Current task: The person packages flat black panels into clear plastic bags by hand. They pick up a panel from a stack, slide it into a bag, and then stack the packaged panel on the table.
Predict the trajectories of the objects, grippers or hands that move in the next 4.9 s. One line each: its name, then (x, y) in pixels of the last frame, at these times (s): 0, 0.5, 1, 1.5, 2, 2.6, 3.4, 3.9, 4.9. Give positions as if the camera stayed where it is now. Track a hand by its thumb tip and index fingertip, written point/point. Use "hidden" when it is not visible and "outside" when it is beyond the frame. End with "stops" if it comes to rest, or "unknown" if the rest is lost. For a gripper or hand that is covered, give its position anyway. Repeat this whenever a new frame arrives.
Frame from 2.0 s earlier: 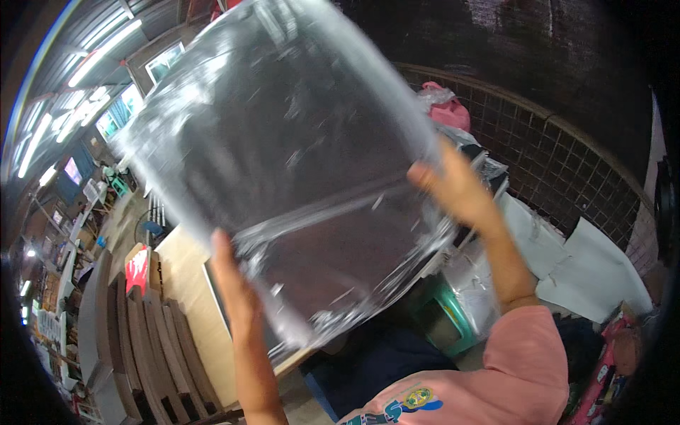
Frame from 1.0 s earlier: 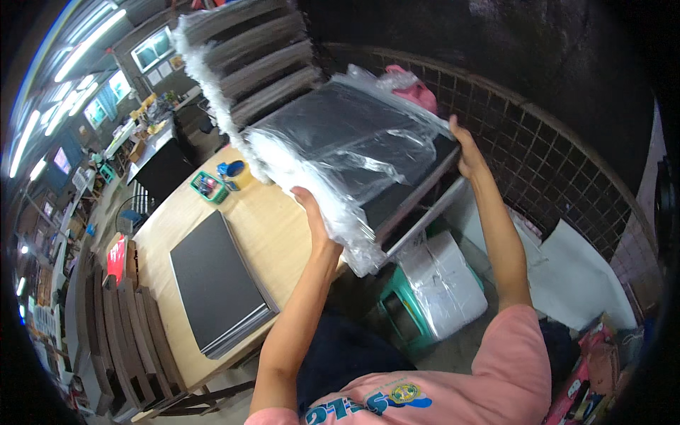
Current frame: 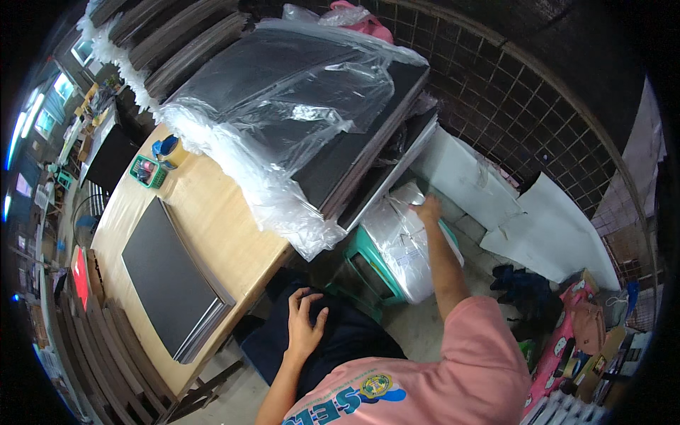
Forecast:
tied bundle of plastic bag packs: (409, 242) (399, 261) (271, 312) (176, 294) (174, 302) (176, 295) (166, 289) (167, 297) (169, 295)
left hand: (326, 311)/(319, 298) (350, 283)/(349, 280) (298, 354)/(277, 332) (153, 325)/(136, 315) (155, 321)/(155, 323) (147, 309)/(157, 312) (142, 345)/(154, 343) (172, 319)/(145, 318) (157, 329)/(150, 330)
right hand: (413, 207)/(429, 198) (408, 229)/(412, 221) (335, 327)/(355, 240) (220, 234)/(215, 212) (164, 302)/(154, 303) (153, 294)/(154, 291) (144, 283)/(156, 278) (152, 301)/(154, 291) (169, 324)/(156, 316)

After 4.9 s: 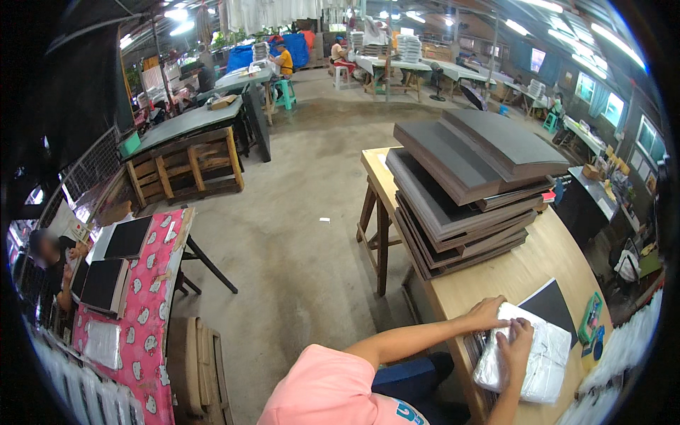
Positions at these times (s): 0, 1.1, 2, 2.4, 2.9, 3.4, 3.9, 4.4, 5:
tied bundle of plastic bag packs: (526, 356) (538, 354) (530, 355) (526, 365) (519, 360) (545, 388) outside outside outside
stack of translucent white plastic bags: hidden hidden (528, 324) (527, 340) (494, 308) (554, 327) hidden outside (539, 352)
clear plastic pack wrapper: hidden hidden hidden hidden hidden hidden hidden outside (530, 361)
left hand: (506, 318)/(504, 300) (513, 366)/(515, 347) (538, 302)/(535, 308) (536, 323)/(535, 308) (487, 273)/(484, 276) (542, 327)/(545, 319) unknown
right hand: (504, 336)/(515, 324) (548, 308)/(554, 313) (559, 368)/(553, 385) (536, 384)/(540, 381) (536, 383)/(533, 387) (527, 411)/(539, 405) outside outside (512, 403)/(514, 403)

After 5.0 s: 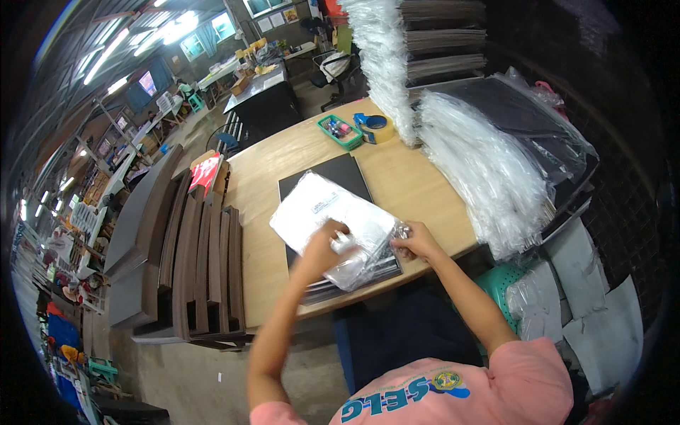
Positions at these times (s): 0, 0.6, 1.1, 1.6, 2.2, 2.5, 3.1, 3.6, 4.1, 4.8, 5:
stack of translucent white plastic bags: (331, 221) (326, 220) (340, 235) (335, 239) (341, 236) (344, 238) (327, 178) (349, 202) (403, 204) stops
clear plastic pack wrapper: (340, 232) (332, 225) (345, 239) (340, 242) (346, 239) (348, 240) (319, 170) (265, 200) (218, 232) (356, 278) (393, 262)
small white paper label: (324, 202) (324, 200) (326, 208) (542, 268) hidden hidden hidden hidden hidden hidden hidden
left hand: (346, 244)/(336, 228) (354, 240)/(352, 237) (300, 218)/(299, 208) (303, 215)/(293, 200) (277, 219)/(271, 211) (286, 217)/(279, 217) (272, 117)/(261, 121) (220, 190)/(212, 191) (197, 161)/(192, 149) (335, 303)/(309, 269) (351, 289)/(335, 279)
right hand: (391, 242)/(393, 237) (357, 245)/(344, 233) (324, 224)/(316, 211) (535, 263)/(537, 259) (447, 279)/(442, 275) (390, 248)/(404, 241) (401, 214)/(393, 211) (408, 168)/(409, 170) (303, 214)/(294, 145) (383, 241)/(381, 240) (446, 271)/(439, 267)

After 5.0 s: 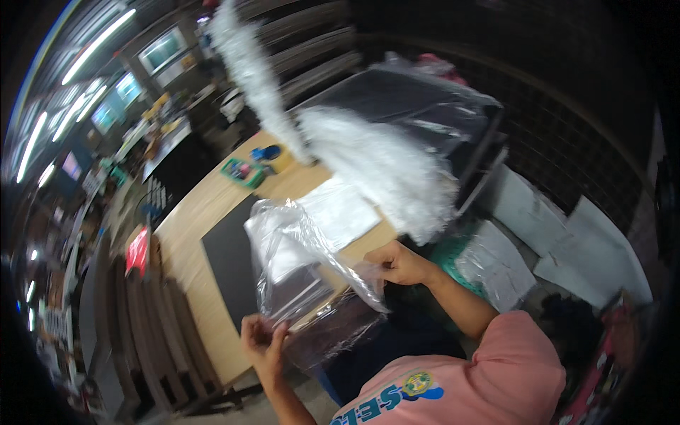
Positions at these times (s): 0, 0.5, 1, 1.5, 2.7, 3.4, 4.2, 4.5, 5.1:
stack of translucent white plastic bags: (319, 223) (319, 223) (319, 223) (319, 223) (319, 223) (304, 230) (320, 234) (315, 241) (311, 247)
clear plastic pack wrapper: (313, 287) (459, 279) (502, 239) (510, 140) hidden hidden hidden hidden hidden
left hand: (285, 324)/(268, 319) (418, 274)/(413, 255) (510, 253)/(511, 220) (461, 306)/(456, 279) (343, 315)/(328, 295) (318, 253)/(315, 244) (331, 239)/(328, 229) (337, 251)/(332, 237) (322, 248)/(314, 233)
right hand: (370, 278)/(361, 276) (491, 234)/(485, 229) (490, 244)/(495, 231) (488, 147)/(492, 132) (494, 139)/(494, 130) (499, 132)/(499, 125) (343, 229)/(337, 224) (344, 243)/(338, 223) (340, 254)/(330, 235)

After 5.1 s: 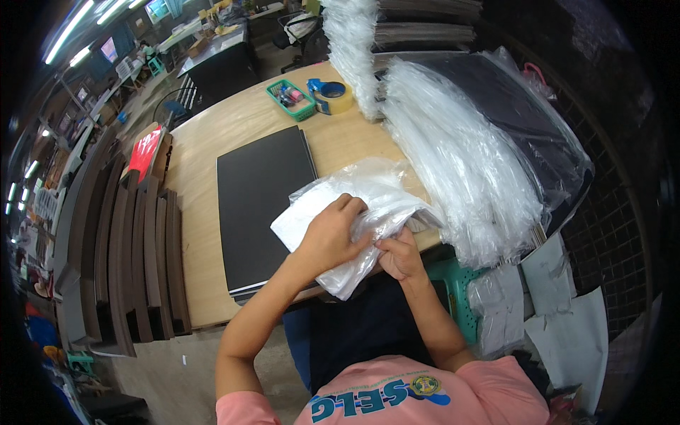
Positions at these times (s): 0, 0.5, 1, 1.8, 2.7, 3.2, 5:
stack of translucent white plastic bags: (353, 223) (349, 227) (327, 205) (327, 207) (323, 212) (326, 208) (329, 209)
left hand: (365, 229)/(362, 209) (354, 226)/(356, 214) (249, 153)/(258, 149) (402, 256)/(394, 250) (246, 174)/(241, 171) (401, 261)/(392, 250) (269, 181)/(264, 163)
right hand: (379, 241)/(375, 214) (374, 238)/(370, 224) (413, 244)/(403, 224) (444, 231)/(397, 221) (397, 255)/(396, 232) (443, 236)/(401, 227) (402, 258)/(400, 233)

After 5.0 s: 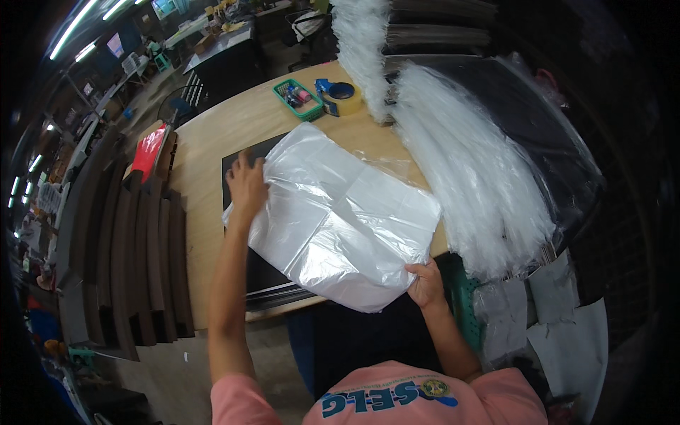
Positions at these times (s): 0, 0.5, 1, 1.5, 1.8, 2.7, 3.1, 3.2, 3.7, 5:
stack of translucent white plastic bags: (335, 216) (334, 216) (343, 223) (336, 217) (335, 219) (330, 222) (337, 224) (341, 223) (327, 223) (320, 220)
left hand: (274, 185)/(269, 167) (407, 266)/(400, 261) (296, 185)/(299, 182) (287, 179)/(289, 166) (342, 243)/(342, 209) (269, 184)/(245, 188) (269, 186)/(253, 183) (267, 184)/(252, 181) (221, 173)/(238, 180) (227, 211)/(213, 202)
right hand: (408, 267)/(406, 240) (447, 251)/(414, 234) (406, 264)/(406, 244) (408, 267)/(413, 241) (411, 265)/(414, 240) (436, 251)/(414, 239) (465, 244)/(414, 231) (466, 243)/(415, 229) (459, 245)/(418, 235) (454, 246)/(423, 234)

